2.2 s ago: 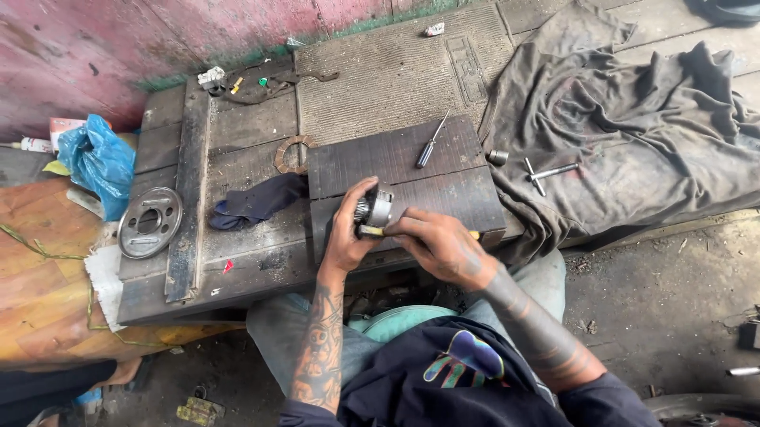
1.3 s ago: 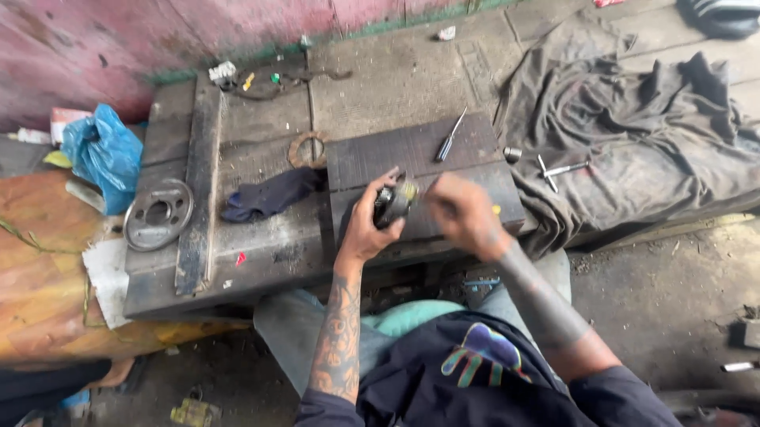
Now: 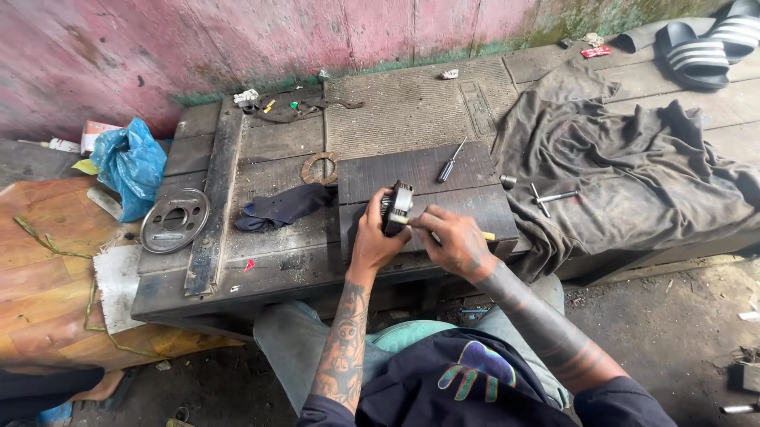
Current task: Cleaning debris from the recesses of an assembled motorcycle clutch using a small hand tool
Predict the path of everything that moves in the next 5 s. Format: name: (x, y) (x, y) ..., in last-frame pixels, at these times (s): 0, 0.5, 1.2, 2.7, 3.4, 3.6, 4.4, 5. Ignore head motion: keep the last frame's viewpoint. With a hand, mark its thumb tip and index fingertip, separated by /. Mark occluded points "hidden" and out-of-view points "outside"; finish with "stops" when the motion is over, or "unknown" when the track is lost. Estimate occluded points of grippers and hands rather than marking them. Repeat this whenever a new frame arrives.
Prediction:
round metal motorcycle clutch assembly: (397, 208) (396, 210) (403, 206) (406, 214) (406, 222) (407, 217) (402, 208) (398, 198)
small yellow-handled brush: (437, 228) (435, 228) (433, 229) (435, 230) (446, 221) (447, 225) (455, 201) (446, 206)
right hand: (422, 225)/(425, 230) (420, 230)/(422, 236) (417, 234)/(422, 237) (419, 227)/(423, 232) (434, 215)/(432, 219) (432, 219)/(430, 222) (432, 211)/(434, 216) (433, 207)/(429, 210)

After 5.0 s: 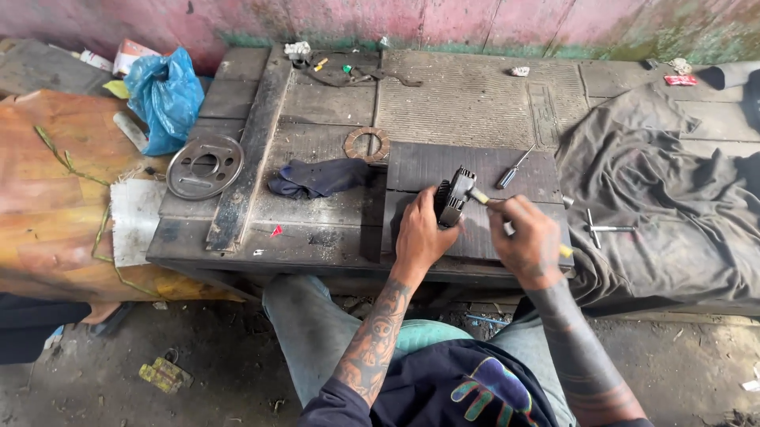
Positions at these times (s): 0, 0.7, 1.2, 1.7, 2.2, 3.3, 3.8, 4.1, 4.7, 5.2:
round metal motorcycle clutch assembly: (452, 197) (455, 213) (456, 213) (451, 217) (454, 210) (459, 211) (451, 215) (450, 210) stops
small yellow-handled brush: (511, 218) (502, 229) (488, 226) (492, 241) (488, 240) (507, 197) (497, 218) (491, 211) (493, 214) (498, 217)
left hand: (460, 228)/(437, 193) (461, 233)/(443, 201) (455, 226)/(446, 195) (453, 226)/(441, 198) (455, 224)/(440, 195) (470, 227)/(446, 197) (458, 216)/(442, 210) (448, 203)/(439, 208) (436, 204)/(424, 186) (441, 210)/(426, 183)
right hand: (495, 217)/(491, 218) (474, 221)/(474, 221) (470, 213)/(467, 214) (480, 225)/(477, 228) (468, 230)/(465, 228) (485, 198)/(484, 189) (477, 218)/(478, 212) (468, 215)/(468, 209) (470, 212)/(473, 208) (474, 210)/(476, 210)

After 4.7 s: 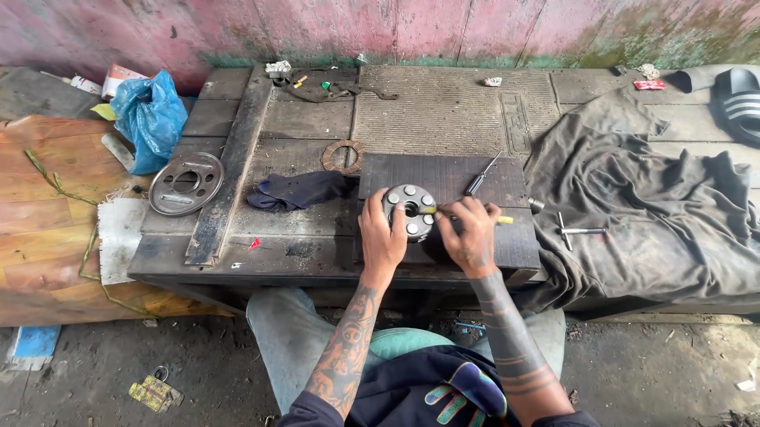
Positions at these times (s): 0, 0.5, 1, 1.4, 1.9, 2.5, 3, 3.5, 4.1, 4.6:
round metal motorcycle clutch assembly: (408, 211) (412, 209) (412, 211) (410, 210) (412, 209) (414, 209) (418, 203) (415, 202) (419, 196) (432, 192)
small yellow-handled brush: (458, 215) (463, 217) (459, 222) (465, 216) (466, 196) (453, 185) (468, 168) (468, 174) (455, 175) (480, 224)
left hand: (401, 206)/(390, 189) (407, 212)/(394, 185) (403, 212)/(393, 185) (404, 218)/(387, 185) (396, 220)/(397, 184) (394, 207)/(390, 177) (408, 206)/(394, 181) (430, 225)/(397, 181) (421, 220)/(399, 179) (424, 232)/(419, 198)
right hand: (436, 213)/(439, 209) (439, 211)/(442, 211) (436, 213)/(440, 212) (437, 212)/(442, 211) (434, 201)/(438, 196) (431, 195)/(434, 189) (438, 188)/(441, 181) (438, 192)/(443, 187) (433, 190)/(437, 184) (456, 219)/(459, 214)

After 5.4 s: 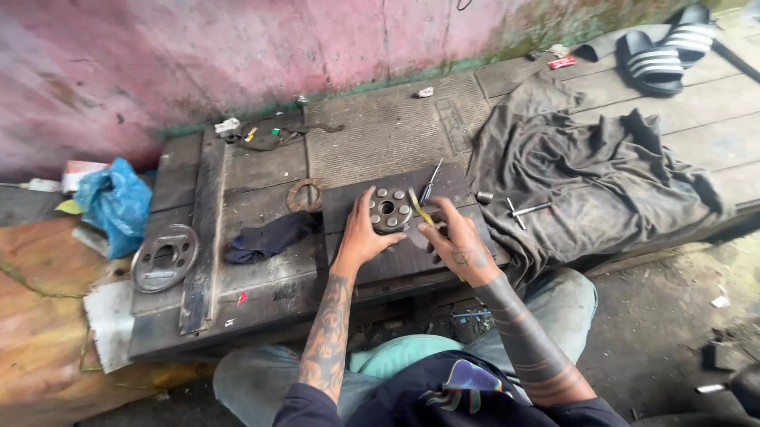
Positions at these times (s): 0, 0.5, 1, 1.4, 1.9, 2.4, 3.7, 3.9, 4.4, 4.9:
round metal motorcycle clutch assembly: (388, 209) (383, 185) (382, 190) stops
small yellow-handled brush: (427, 221) (410, 210) (410, 205) (424, 208) (392, 193) (388, 184) (401, 201) (399, 198) stops
left hand: (404, 238)/(375, 184) (396, 217)/(365, 167) (394, 220)/(362, 174) (391, 221)/(361, 174) (392, 219)/(361, 175) (394, 222)/(360, 176) (393, 221)/(356, 180) (393, 221)/(356, 180) (394, 224)/(356, 183) (384, 226)/(356, 179)
right hand: (429, 224)/(428, 206) (418, 231)/(411, 209) (418, 219)/(407, 207) (427, 221)/(417, 213) (406, 207)/(392, 195) (400, 199)/(389, 191) (409, 204)/(399, 199) (406, 203)/(396, 198) stops

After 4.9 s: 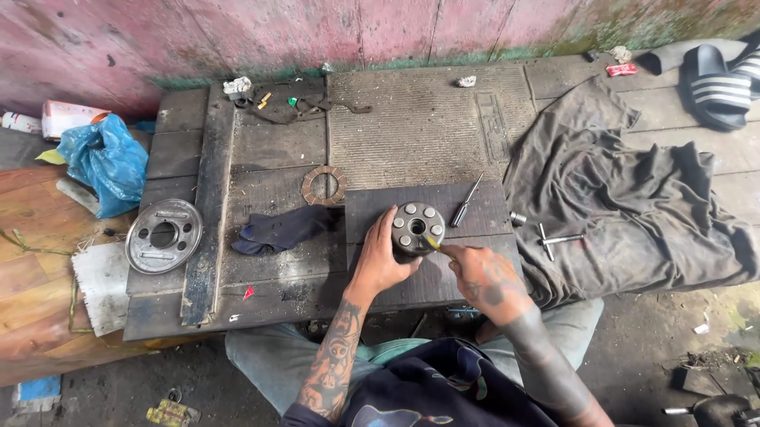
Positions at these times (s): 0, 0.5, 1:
left hand: (419, 265)/(396, 209) (430, 267)/(396, 214) (431, 263)/(391, 226)

